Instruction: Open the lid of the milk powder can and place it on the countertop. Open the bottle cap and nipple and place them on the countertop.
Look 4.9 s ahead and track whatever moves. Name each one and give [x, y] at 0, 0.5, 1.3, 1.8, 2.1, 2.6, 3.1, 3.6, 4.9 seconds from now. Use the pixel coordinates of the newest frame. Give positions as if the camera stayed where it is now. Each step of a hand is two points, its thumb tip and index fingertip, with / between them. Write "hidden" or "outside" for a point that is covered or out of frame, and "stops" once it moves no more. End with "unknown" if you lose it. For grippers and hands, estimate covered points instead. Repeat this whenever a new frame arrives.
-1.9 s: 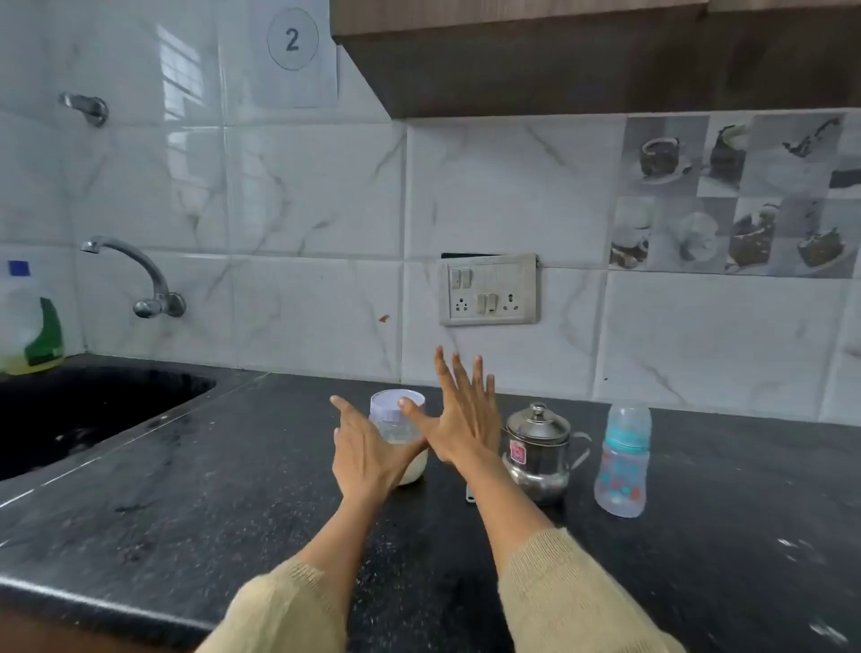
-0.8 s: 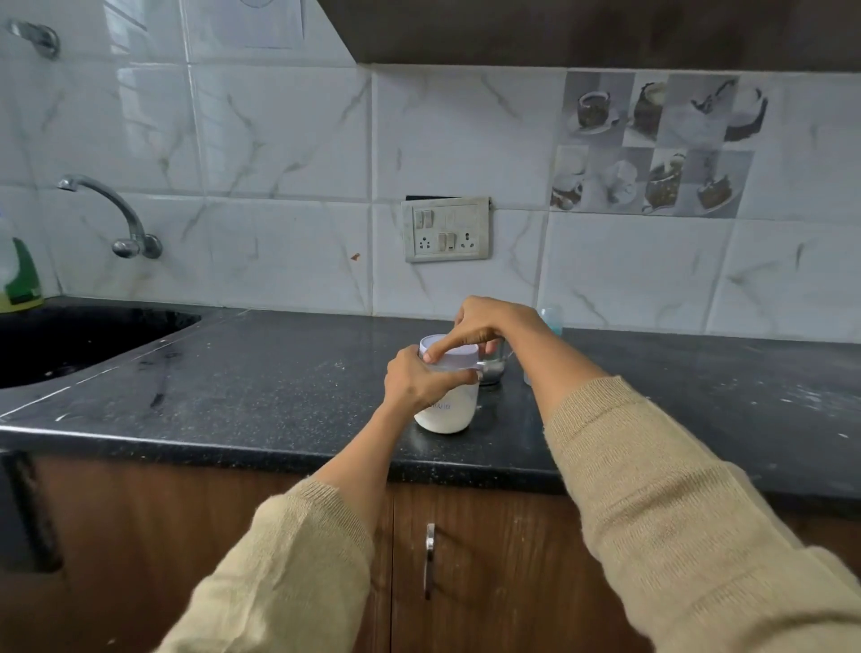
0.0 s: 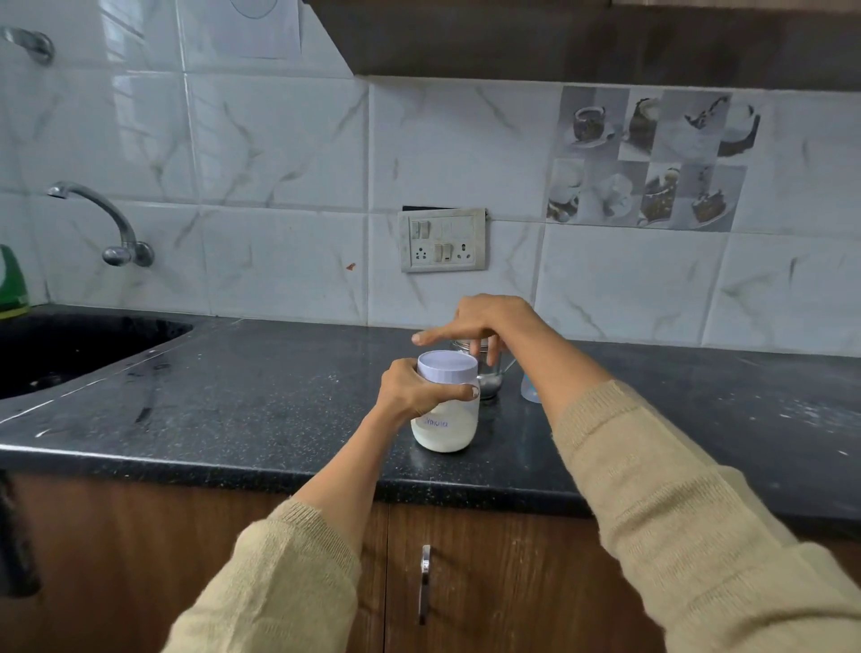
clear milk powder jar: [445, 413] [445, 414] [445, 414] [444, 412] [444, 411] [404, 390] [381, 368] [371, 359] [369, 360]
lavender jar lid: [447, 365] [446, 365] [447, 365] [446, 363] [445, 359] [455, 350] [390, 414] [365, 424] [363, 428]
patterned baby bottle: [530, 386] [530, 386] [530, 386] [530, 386] [530, 386] [530, 386] [530, 386] [530, 386] [541, 373]
left hand: [474, 389]/[442, 380] [473, 392]/[443, 384] [471, 393]/[440, 386] [473, 389]/[437, 383] [475, 394]/[435, 381] [428, 375]/[386, 365] [401, 354]/[362, 348] [391, 346]/[350, 344] [551, 385]/[525, 380]
right hand: [412, 347]/[461, 346] [435, 374]/[438, 358] [427, 372]/[427, 353] [418, 379]/[416, 335] [432, 378]/[414, 351] [439, 361]/[447, 324] [385, 418]/[409, 408] [359, 440]/[390, 421] [538, 368]/[567, 357]

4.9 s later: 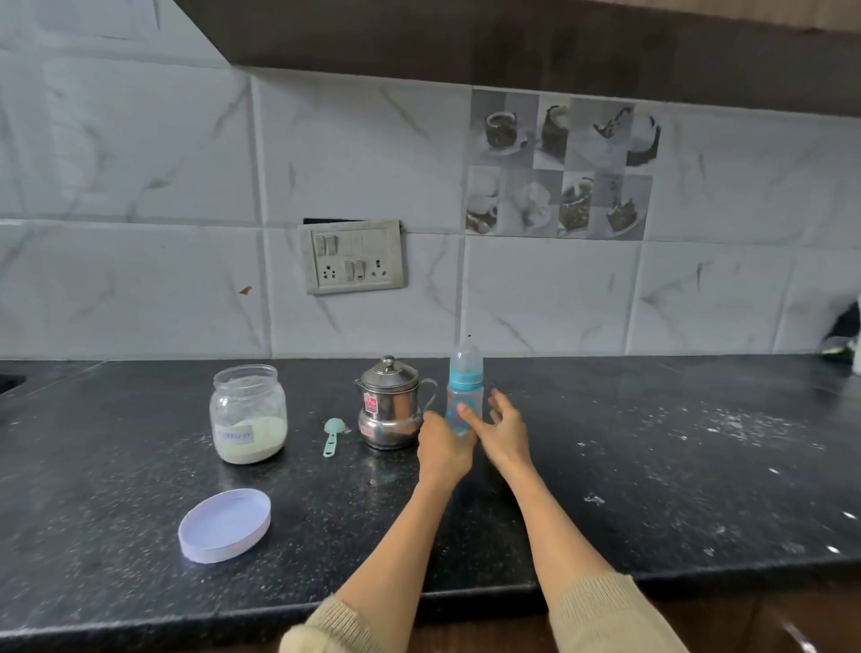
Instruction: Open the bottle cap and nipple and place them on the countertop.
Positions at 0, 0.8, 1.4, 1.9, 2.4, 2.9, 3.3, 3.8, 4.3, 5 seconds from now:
patterned baby bottle: [464, 411] [384, 477] [370, 492] stops
clear bottle cap: [467, 361] [374, 412] [341, 437] [336, 433] [305, 437] [429, 485] [432, 482] [303, 603] stops
teal ring with nipple: [465, 380] [384, 426] [371, 431] stops
left hand: [476, 426]/[446, 421] [392, 485]/[382, 462] [395, 438]/[368, 418] [389, 438]/[374, 428] [387, 438]/[371, 423] [387, 440]/[367, 422] [387, 439]/[369, 427] [390, 444]/[370, 427] [389, 447]/[371, 442] [387, 450]/[374, 444]
right hand: [460, 406]/[493, 387] [370, 469]/[401, 447] [354, 390]/[385, 374] [352, 425]/[356, 401] [365, 416]/[343, 393] [441, 477]/[433, 430] [445, 480]/[428, 431] [329, 410]/[346, 386] [342, 447]/[352, 425] [336, 458]/[375, 428]

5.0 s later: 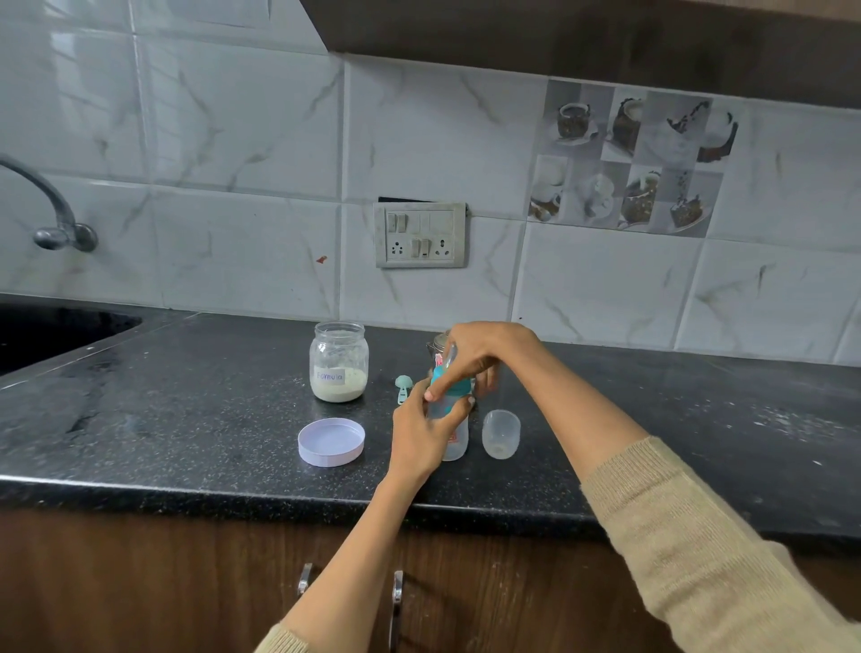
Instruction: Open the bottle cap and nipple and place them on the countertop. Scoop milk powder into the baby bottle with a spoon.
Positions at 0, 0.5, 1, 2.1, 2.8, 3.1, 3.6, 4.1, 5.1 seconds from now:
patterned baby bottle: [449, 425] [451, 423] [454, 422] [450, 418] [449, 417] [450, 416] [455, 416] [453, 416] [410, 402]
teal ring with nipple: [452, 381] [452, 379] [456, 380] [452, 380] [458, 358] [492, 344] [498, 412] stops
left hand: [465, 397]/[453, 392] [471, 398]/[454, 393] [474, 402]/[456, 392] [471, 415]/[459, 393] [471, 417]/[458, 398] [471, 419]/[457, 395] [476, 421]/[460, 397] [472, 424]/[453, 396] [352, 370]/[296, 340]
right hand: [425, 397]/[451, 380] [440, 393]/[446, 377] [432, 388]/[442, 374] [429, 373]/[440, 364] [478, 371]/[441, 372] [488, 363]/[470, 339] [501, 433]/[484, 400] [501, 438]/[482, 391] [395, 353]/[391, 344]

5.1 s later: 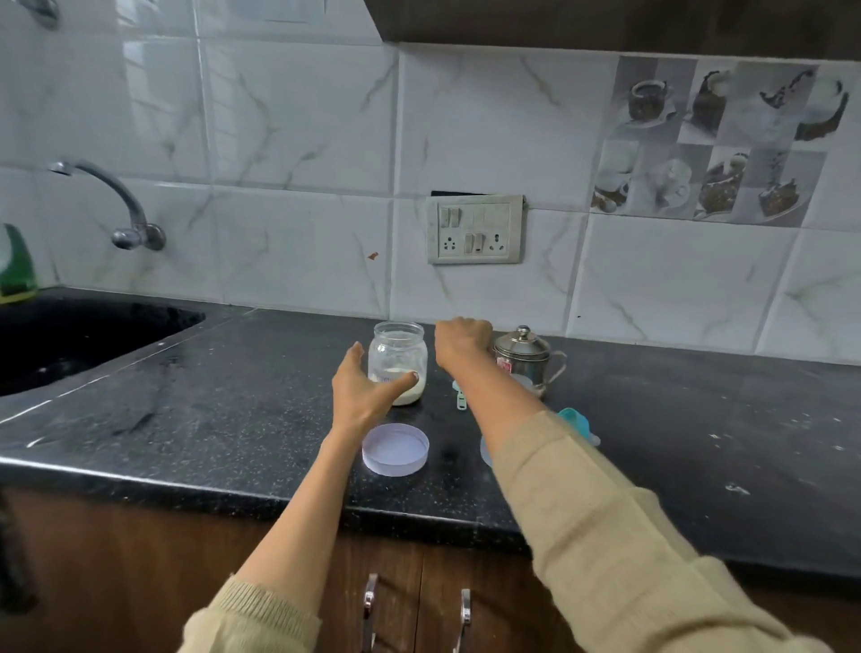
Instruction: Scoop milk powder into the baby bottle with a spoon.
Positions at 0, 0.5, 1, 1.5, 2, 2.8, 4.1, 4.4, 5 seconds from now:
patterned baby bottle: [500, 431] [500, 431] [500, 431] [500, 431] [500, 431] [500, 431] [523, 437] [518, 433] [515, 432]
small mint green scoop: [460, 396] [456, 370] [451, 344] [397, 346] [401, 357] [399, 337] [547, 374] [544, 376] [537, 383]
left hand: [413, 374]/[356, 341] [418, 377]/[373, 362] [424, 370]/[383, 356] [420, 370]/[383, 353] [421, 373]/[384, 351] [419, 375]/[383, 354] [542, 443]/[503, 422] [528, 446]/[500, 424] [527, 443]/[495, 415]
right hand: [456, 356]/[450, 346] [462, 390]/[465, 385] [470, 322]/[469, 312] [394, 331]/[400, 327] [405, 337]/[406, 333] [419, 322]/[424, 327] [577, 364]/[582, 366] [572, 369]/[571, 368] [566, 380]/[569, 368]

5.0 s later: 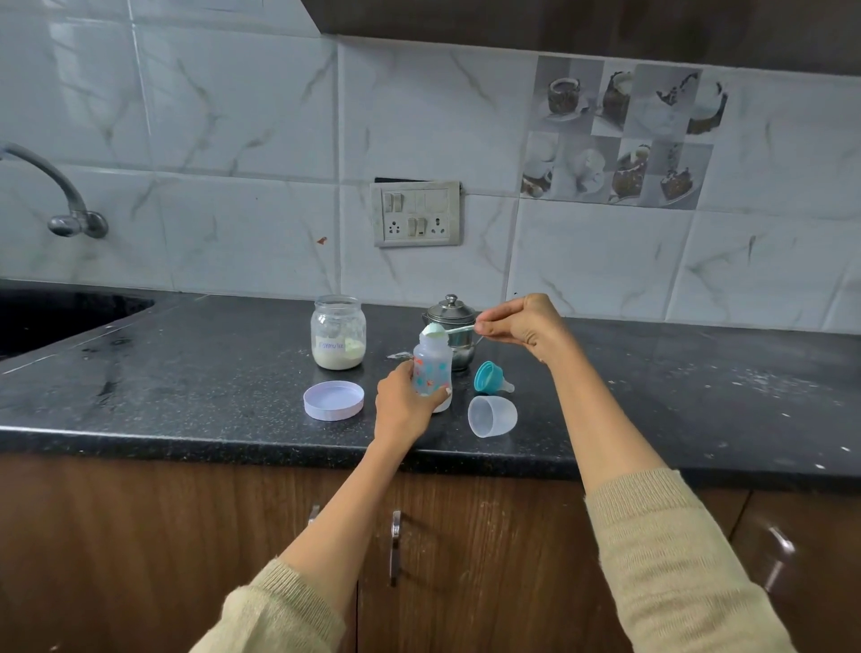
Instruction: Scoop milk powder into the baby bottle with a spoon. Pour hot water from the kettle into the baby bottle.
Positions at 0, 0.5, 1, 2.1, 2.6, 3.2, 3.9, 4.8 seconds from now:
small mint green scoop: [447, 331] [448, 333] [448, 331] [431, 302] [379, 297] [389, 325] [399, 353] [399, 353]
left hand: [447, 388]/[423, 369] [448, 390]/[421, 369] [447, 389]/[422, 368] [439, 345]/[389, 333] [335, 325]/[309, 341] [335, 341]/[310, 346] [377, 308]/[361, 308] [464, 323]/[443, 317]
right hand: [475, 332]/[479, 322] [478, 337]/[478, 323] [478, 333]/[477, 325] [462, 303]/[461, 301] [400, 295]/[401, 293] [397, 322]/[396, 313] [421, 311]/[424, 301] [463, 336]/[478, 325]

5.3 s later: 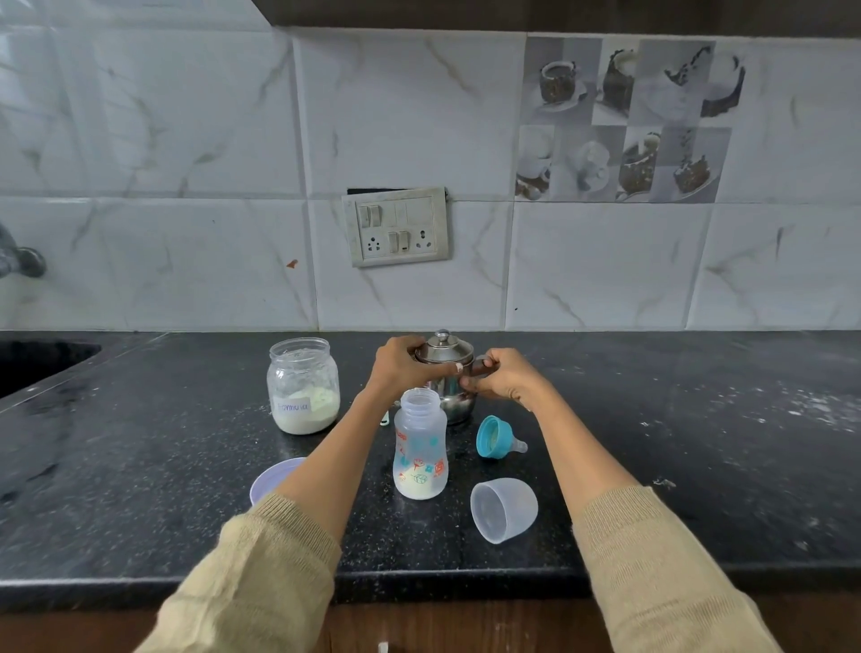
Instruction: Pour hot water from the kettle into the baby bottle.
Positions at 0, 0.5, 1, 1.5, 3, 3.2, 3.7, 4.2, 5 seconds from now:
small steel kettle: [444, 378] [448, 361] [479, 364] [494, 404] [486, 393] [486, 392] [491, 389] stops
left hand: [456, 363]/[430, 350] [462, 346]/[428, 351] [461, 305]/[443, 329] [376, 329]/[398, 358] [447, 467]/[416, 460] [448, 466]/[417, 455] [446, 465]/[415, 448] stops
right hand: [463, 384]/[485, 367] [474, 364]/[496, 344] [506, 339]/[530, 328] [519, 372]/[551, 360] [504, 353]/[522, 339] [501, 349]/[522, 334] [504, 348]/[527, 334] [506, 347]/[532, 331] [509, 346]/[536, 330]

